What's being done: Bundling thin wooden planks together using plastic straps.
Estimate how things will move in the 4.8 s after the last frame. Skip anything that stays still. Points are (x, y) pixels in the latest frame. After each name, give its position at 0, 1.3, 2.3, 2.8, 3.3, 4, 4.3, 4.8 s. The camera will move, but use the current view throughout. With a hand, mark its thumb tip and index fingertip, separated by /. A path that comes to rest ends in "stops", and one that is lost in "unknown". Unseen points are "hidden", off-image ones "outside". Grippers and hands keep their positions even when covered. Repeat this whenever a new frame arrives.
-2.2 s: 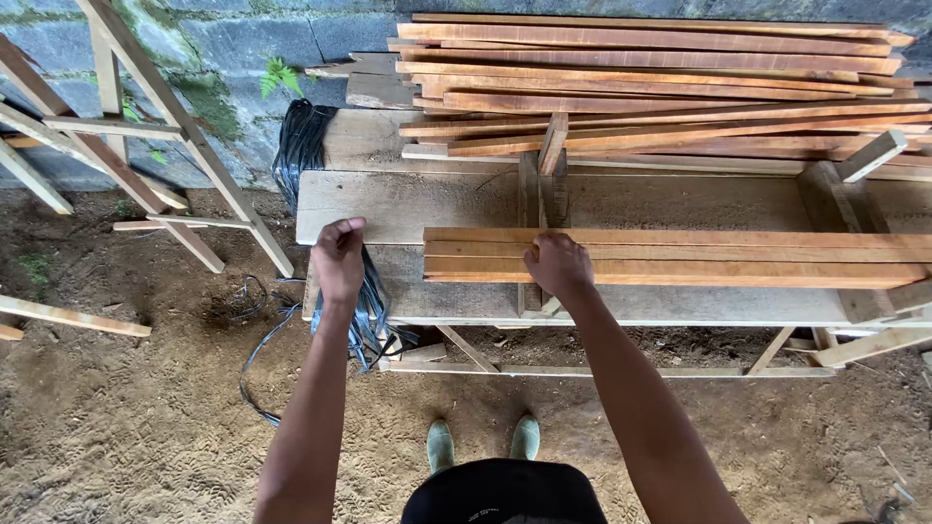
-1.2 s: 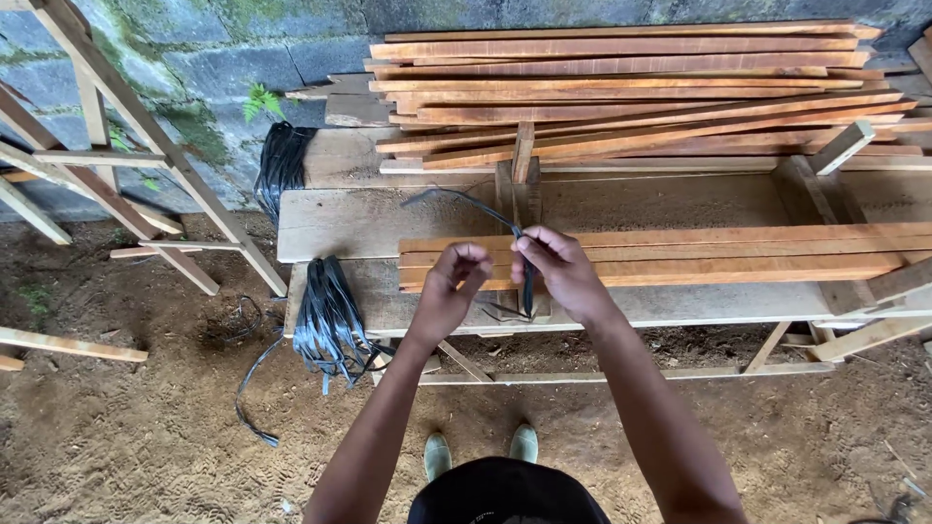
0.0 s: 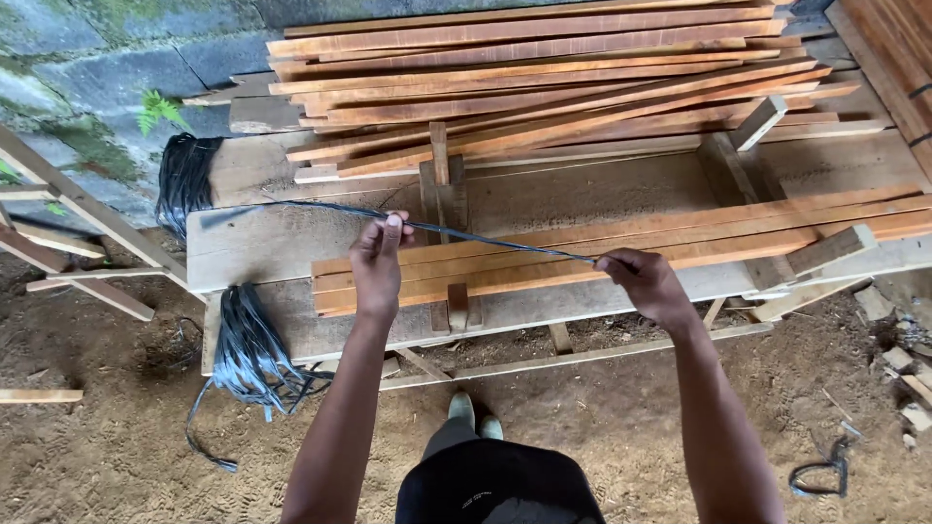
black plastic strap: (437, 229) (554, 173) (593, 164) (608, 163) (558, 211) (601, 290) (565, 222) (568, 245)
left hand: (392, 218)/(408, 227) (581, 177)/(583, 180) (520, 169)/(525, 177) (517, 212)/(514, 210) (565, 304)/(563, 307) (542, 309)/(543, 295) (536, 311)/(549, 292) (527, 334)/(527, 322)
right hand: (603, 266)/(597, 271) (583, 195)/(582, 175) (649, 163)/(645, 163) (630, 164)/(626, 160) (574, 207)/(570, 210) (558, 242)/(554, 243) (561, 233)/(562, 230) (568, 245)/(561, 234)

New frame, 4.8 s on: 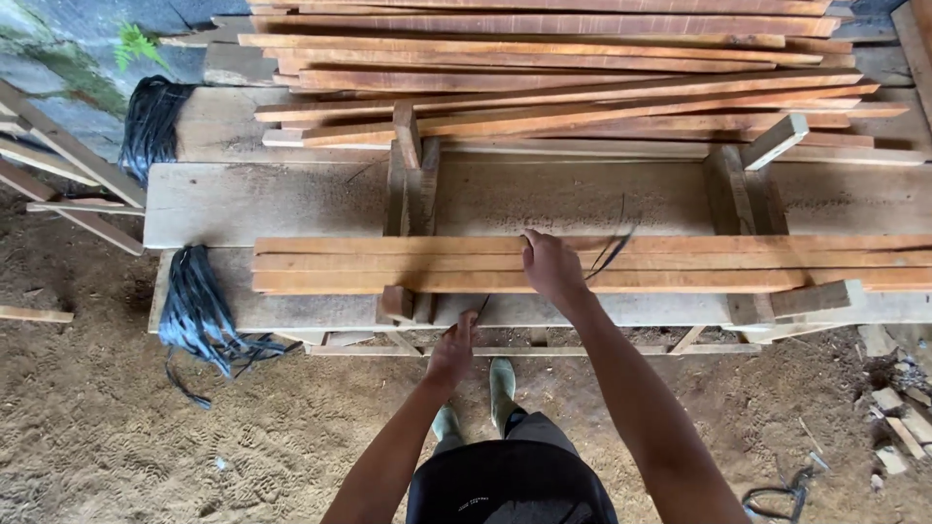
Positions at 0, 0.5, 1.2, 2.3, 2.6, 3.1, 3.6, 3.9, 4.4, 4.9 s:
black plastic strap: (530, 247) (522, 267) (492, 286) (481, 234) (475, 234) stops
left hand: (475, 333)/(476, 320) (473, 336)/(476, 336) (444, 351)/(446, 350) (462, 182)/(481, 182) (470, 192)/(475, 186) (467, 182)/(457, 180) (456, 177)/(454, 180) (484, 187)/(476, 188) (492, 200)/(494, 193) (488, 199)/(491, 192)
right hand: (526, 249)/(523, 234) (516, 305)/(504, 287) (486, 315)/(468, 309) (501, 180)/(493, 182) (509, 182)/(502, 186) (506, 187)/(504, 181) (503, 185)/(514, 177) (495, 191)/(504, 184) (487, 204)/(493, 195) (492, 201)/(490, 194)

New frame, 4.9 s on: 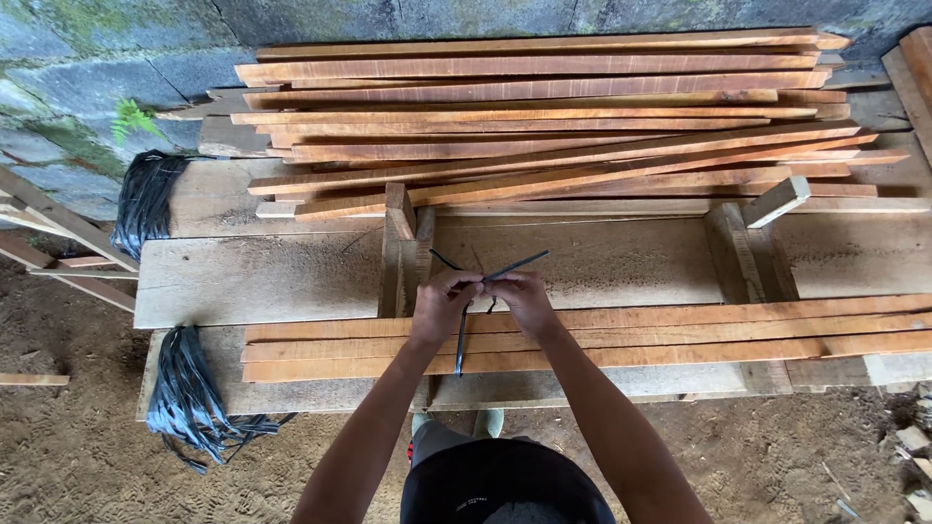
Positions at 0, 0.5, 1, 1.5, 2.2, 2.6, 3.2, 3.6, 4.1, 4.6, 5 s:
left hand: (477, 284)/(480, 276) (480, 285)/(485, 274) (479, 288)/(463, 289) (478, 290)/(485, 305) (480, 288)/(485, 312) (470, 283)/(483, 297) (477, 280)/(476, 273) (472, 271)/(474, 275) (448, 267)/(460, 279) (475, 271)/(475, 270) (465, 272)/(463, 284)
right hand: (481, 285)/(479, 279) (481, 285)/(481, 276) (481, 283)/(480, 278) (497, 276)/(498, 276) (483, 297)/(493, 307) (476, 297)/(482, 286) (477, 294)/(479, 287) (483, 285)/(488, 271) (493, 262)/(490, 269) (484, 271)/(483, 271) (480, 273)/(484, 277)

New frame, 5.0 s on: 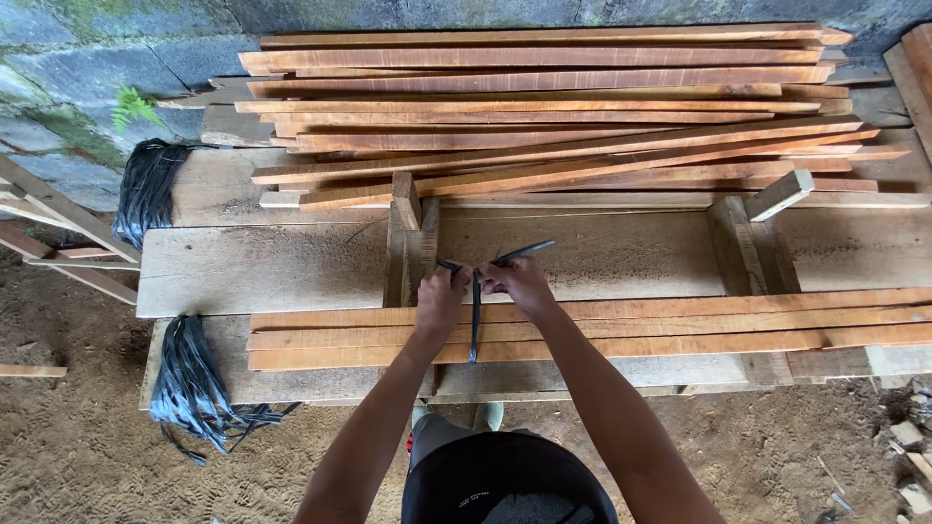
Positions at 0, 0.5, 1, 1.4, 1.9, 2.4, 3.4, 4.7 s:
left hand: (466, 266)/(464, 278) (451, 278)/(444, 288) (457, 291)/(456, 295) (459, 292)/(467, 298) (432, 289)/(444, 283) (448, 294)/(455, 290) (450, 253)/(470, 249) (448, 284)/(454, 290)
right hand: (481, 267)/(484, 271) (481, 267)/(478, 277) (471, 275)/(473, 270) (473, 282)/(478, 280) (473, 283)/(480, 285) (476, 276)/(482, 279) (462, 304)/(464, 293) (469, 279)/(476, 282)

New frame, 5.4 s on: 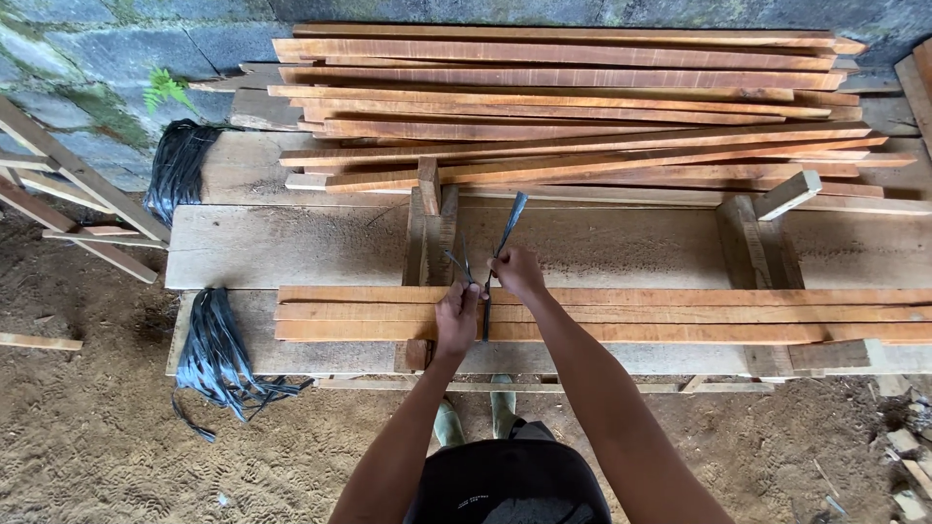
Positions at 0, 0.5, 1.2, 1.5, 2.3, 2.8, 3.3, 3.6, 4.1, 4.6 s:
right hand: (497, 262)/(495, 269) (493, 255)/(495, 261) (502, 228)/(499, 241) (501, 227)/(507, 239) (463, 240)/(469, 258) (477, 237)/(474, 254) (485, 238)/(481, 255) (477, 237)/(484, 251) (481, 240)/(481, 253) (484, 244)/(485, 257)

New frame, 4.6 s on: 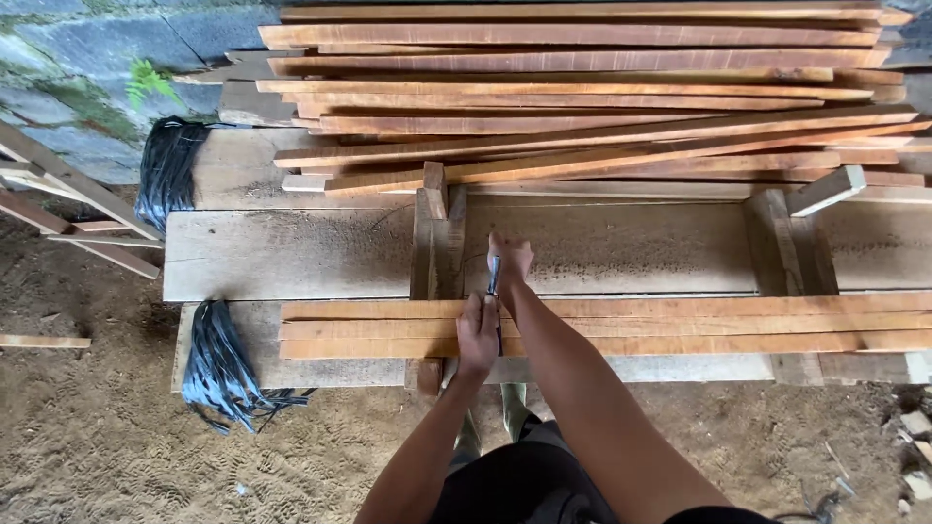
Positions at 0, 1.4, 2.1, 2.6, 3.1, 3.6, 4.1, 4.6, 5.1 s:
left hand: (486, 295)/(495, 314) (478, 299)/(489, 316) (471, 289)/(485, 306) (482, 286)/(492, 302) (468, 293)/(486, 306) (475, 288)/(491, 304) (475, 286)/(484, 297) (466, 276)/(474, 285) (463, 281)/(474, 286)
right hand: (495, 238)/(496, 252) (486, 240)/(494, 252) (472, 244)/(483, 267) (491, 233)/(486, 247) (487, 238)/(485, 256) (479, 252)/(485, 268) (507, 228)/(503, 245) (517, 317)/(511, 308) (501, 320)/(509, 331)

